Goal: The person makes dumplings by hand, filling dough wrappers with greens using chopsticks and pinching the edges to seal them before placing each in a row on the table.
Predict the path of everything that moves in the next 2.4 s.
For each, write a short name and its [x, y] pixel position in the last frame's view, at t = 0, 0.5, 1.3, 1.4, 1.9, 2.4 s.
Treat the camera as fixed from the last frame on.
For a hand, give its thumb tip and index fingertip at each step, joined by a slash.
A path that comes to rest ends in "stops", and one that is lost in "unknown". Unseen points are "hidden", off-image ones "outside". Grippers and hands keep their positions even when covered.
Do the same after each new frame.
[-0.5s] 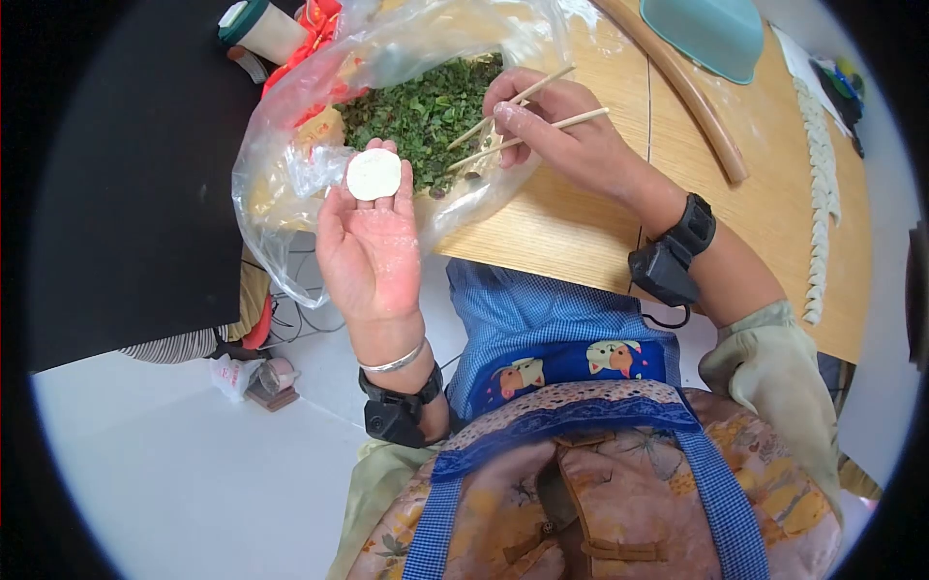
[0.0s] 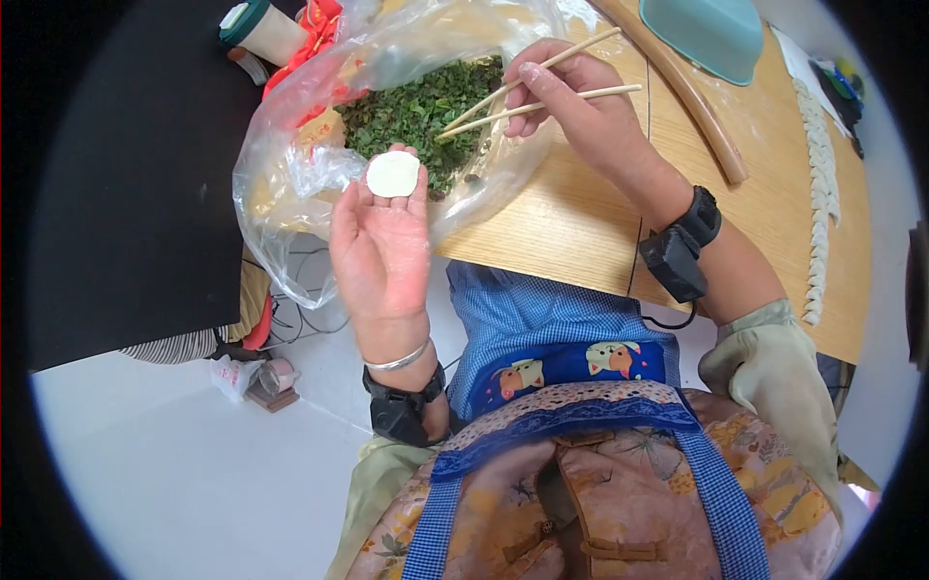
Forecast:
round white dumpling wrapper: [392, 174] [415, 152] [403, 147] [410, 150] [440, 164] [458, 176]
pair of wooden chopsticks: [534, 96] [528, 109] [493, 150] stops
portion of chopped greens: [440, 141] [418, 155] [404, 148] [412, 152] [443, 163] hidden
left hand: [348, 182]/[378, 154] [398, 154]/[412, 133] [380, 148]/[395, 125] [384, 152]/[403, 128] [437, 167]/[440, 132] [437, 177]/[463, 144]
right hand: [526, 71]/[507, 78] [511, 92]/[495, 100] [503, 165]/[494, 155] [498, 155]/[488, 144] [483, 188]/[475, 177] [479, 174]/[475, 164]

